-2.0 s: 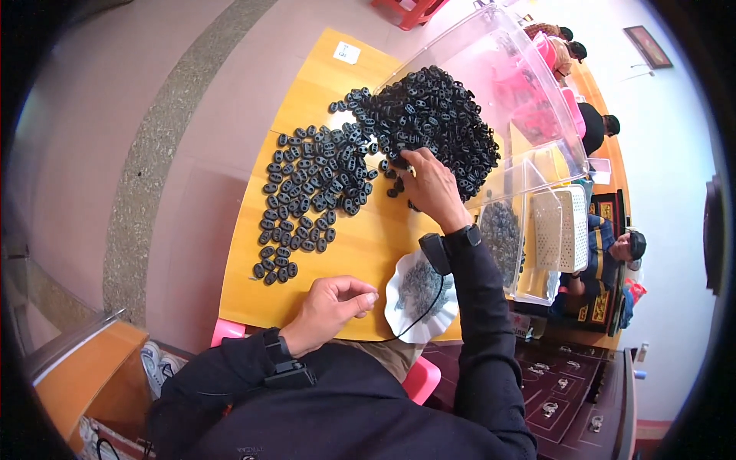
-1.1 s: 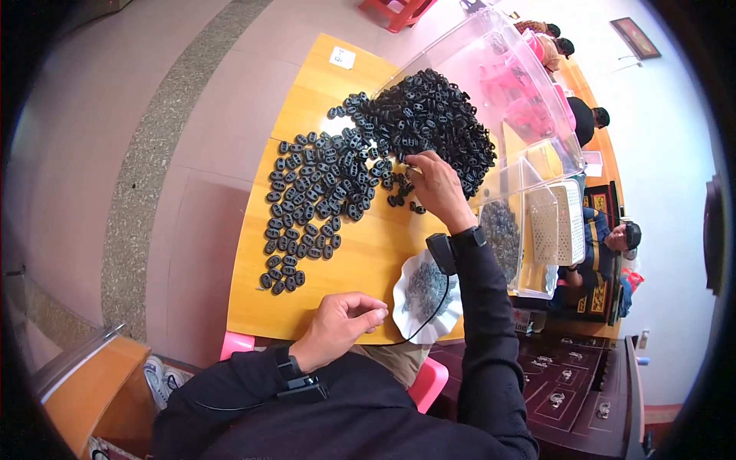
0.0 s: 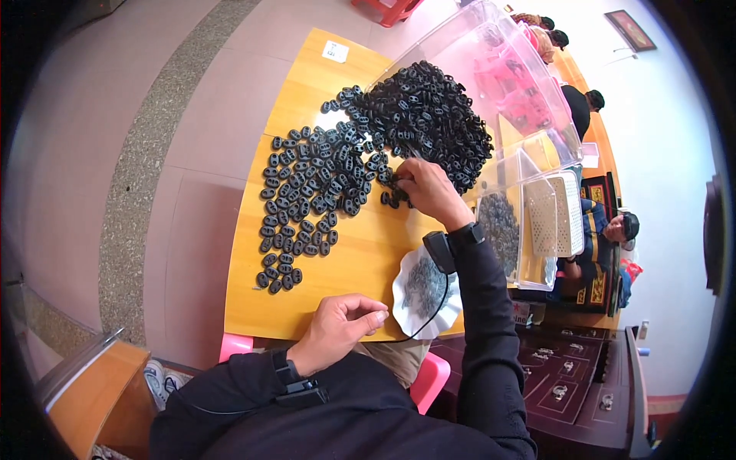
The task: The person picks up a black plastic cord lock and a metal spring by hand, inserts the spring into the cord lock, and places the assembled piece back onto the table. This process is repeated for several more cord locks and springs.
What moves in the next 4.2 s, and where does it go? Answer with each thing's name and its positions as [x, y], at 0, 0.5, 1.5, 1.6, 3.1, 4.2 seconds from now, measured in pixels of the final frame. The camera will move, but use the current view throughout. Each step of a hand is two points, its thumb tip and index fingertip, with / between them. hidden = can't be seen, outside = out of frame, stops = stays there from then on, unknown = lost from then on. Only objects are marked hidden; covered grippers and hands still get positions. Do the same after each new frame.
small black cord lock plunger: [397, 177] [392, 213] [376, 306] [377, 305] [377, 316] [393, 328]
left hand: [383, 314]/[386, 313] [367, 296]/[368, 286] [373, 311]/[374, 306] [374, 311]/[375, 306] [376, 314]/[380, 308] [391, 326]/[390, 331]
right hand: [404, 182]/[404, 176] [389, 234]/[391, 228] [419, 301]/[423, 290] [421, 300]/[424, 289] [429, 297]/[432, 297] [396, 330]/[397, 328]

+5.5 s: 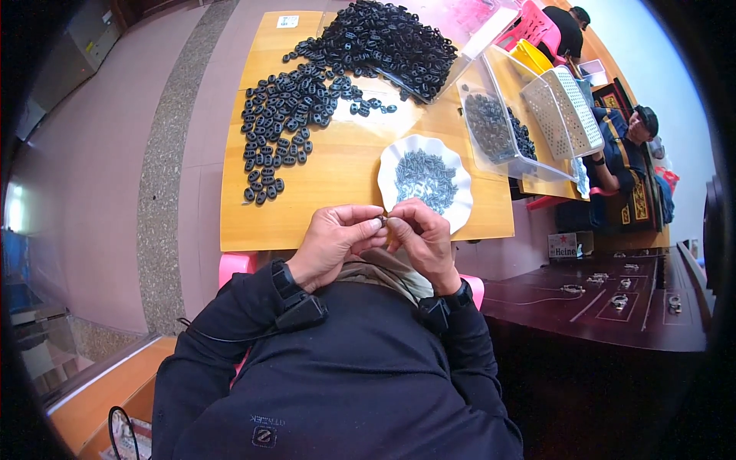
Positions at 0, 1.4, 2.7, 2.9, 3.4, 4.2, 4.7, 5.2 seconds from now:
small black cord lock plunger: [382, 219] [385, 223] [364, 198] [363, 196] [357, 193] [358, 193] [365, 201] [373, 208]
small metal spring: [386, 216] [388, 220] [369, 199] [367, 198] [361, 196] [362, 195] [370, 203] [377, 210]
black oval cord lock body: [391, 109] [391, 109] [391, 109] [391, 109] [391, 109] [409, 126] [401, 205] [389, 217]
left hand: [374, 222]/[382, 213] [379, 226]/[384, 218] [361, 202]/[359, 189] [360, 201]/[357, 188] [355, 197]/[356, 189] [356, 198]/[356, 191] [361, 206]/[361, 197] [367, 213]/[368, 205]
right hand: [393, 220]/[391, 221] [393, 225]/[388, 223] [399, 228]/[401, 223] [403, 224]/[403, 220] [406, 128]/[407, 122] [410, 131]/[406, 122] [401, 215]/[400, 195] [388, 227]/[385, 207]

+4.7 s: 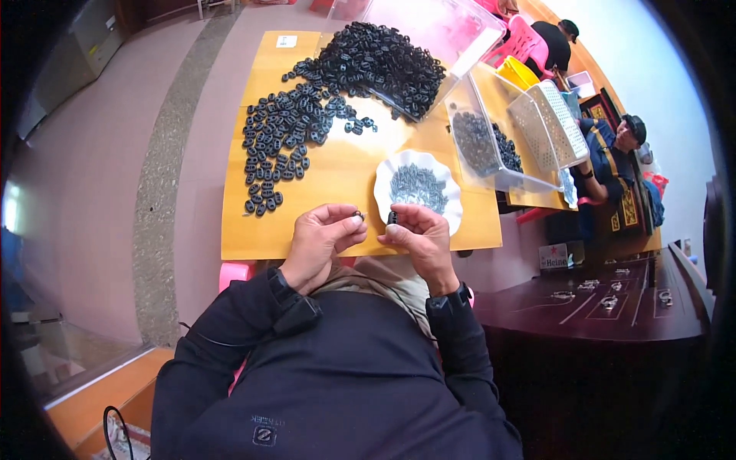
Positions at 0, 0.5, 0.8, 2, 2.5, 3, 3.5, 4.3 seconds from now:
small black cord lock plunger: [359, 215] [366, 221] [365, 224] [370, 232] [372, 234] [374, 237] hidden hidden
small metal spring: [363, 216] [370, 223] [371, 224] [374, 234] hidden hidden hidden hidden
black oval cord lock body: [392, 219] [381, 230] [381, 232] [384, 233] [380, 234] stops
left hand: [354, 219]/[355, 211] [360, 226]/[362, 218] [362, 227]/[363, 219] [365, 235]/[367, 230] stops
right hand: [392, 228]/[391, 209] [380, 239]/[377, 220] [379, 241]/[375, 222] [381, 243]/[381, 222] [379, 246]/[377, 224] stops

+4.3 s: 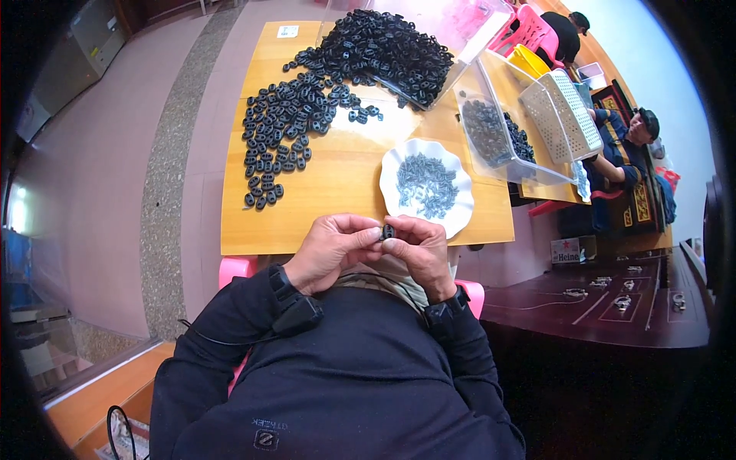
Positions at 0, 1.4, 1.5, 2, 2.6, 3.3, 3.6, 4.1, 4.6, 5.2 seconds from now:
black oval cord lock body: [388, 232] [392, 229] [423, 208] hidden hidden hidden hidden hidden hidden hidden
small black cord lock plunger: hidden [381, 118] [381, 118] [381, 118] [381, 118] [382, 119] [384, 124] [379, 161] [373, 211] [364, 212]
left hand: [373, 230]/[379, 229] [372, 228]/[377, 232] [371, 227]/[376, 230] [368, 224]/[373, 227] [372, 221]/[375, 223] [376, 222]/[379, 219] [373, 220]/[376, 217] [359, 205]/[368, 206] [365, 211]/[371, 213] [359, 210]/[364, 212]
right hand: [387, 243]/[386, 219] [395, 237]/[391, 215] [423, 222]/[421, 199] [544, 138]/[548, 129] [438, 124]/[438, 115] [388, 121]/[391, 118] [387, 129]/[393, 125] [372, 213]/[367, 204] [380, 214]/[380, 206] [418, 205]/[419, 194]

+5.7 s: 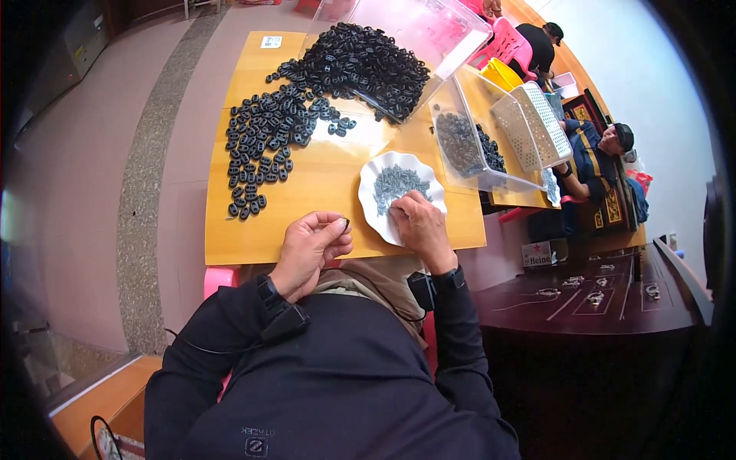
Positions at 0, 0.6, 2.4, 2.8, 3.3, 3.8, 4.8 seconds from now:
small black cord lock plunger: [346, 224] [348, 225] [354, 231] [362, 239] [367, 248] [366, 255] [367, 243]
small metal spring: hidden hidden [399, 208] [374, 234] [370, 246] [370, 244] [371, 239]
left hand: [339, 221]/[343, 221] [342, 224]/[346, 222] [348, 231]/[351, 227] [355, 236]/[361, 232] [362, 242]/[368, 245] [364, 248]/[366, 253] [360, 242]/[370, 238]
right hand: [397, 211]/[395, 207] [397, 210]/[397, 209] [401, 212]/[400, 207] [378, 238]/[379, 228] [374, 252]/[379, 244] [376, 252]/[380, 243] [376, 238]/[373, 238]

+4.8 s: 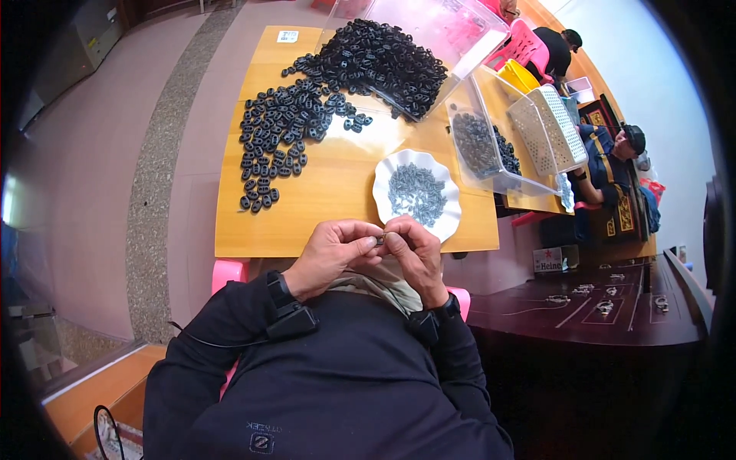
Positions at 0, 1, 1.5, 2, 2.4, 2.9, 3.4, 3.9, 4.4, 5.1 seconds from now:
small black cord lock plunger: [379, 240] [374, 236] [376, 240] [375, 242] [378, 243] [379, 244] [380, 245] [381, 245] [367, 223] [360, 213]
small metal spring: [384, 237] [379, 237] [380, 238] [378, 241] [380, 241] [382, 241] [382, 243] [377, 232] [371, 221] [363, 212]
right hand: [389, 236]/[386, 236] [387, 239]/[383, 240] [384, 239]/[383, 240] [382, 243]/[383, 243] [384, 242]/[383, 242] [388, 240]/[381, 242] [387, 244]/[385, 242] [386, 246]/[385, 248] [406, 196]/[405, 198] [361, 133]/[362, 124]

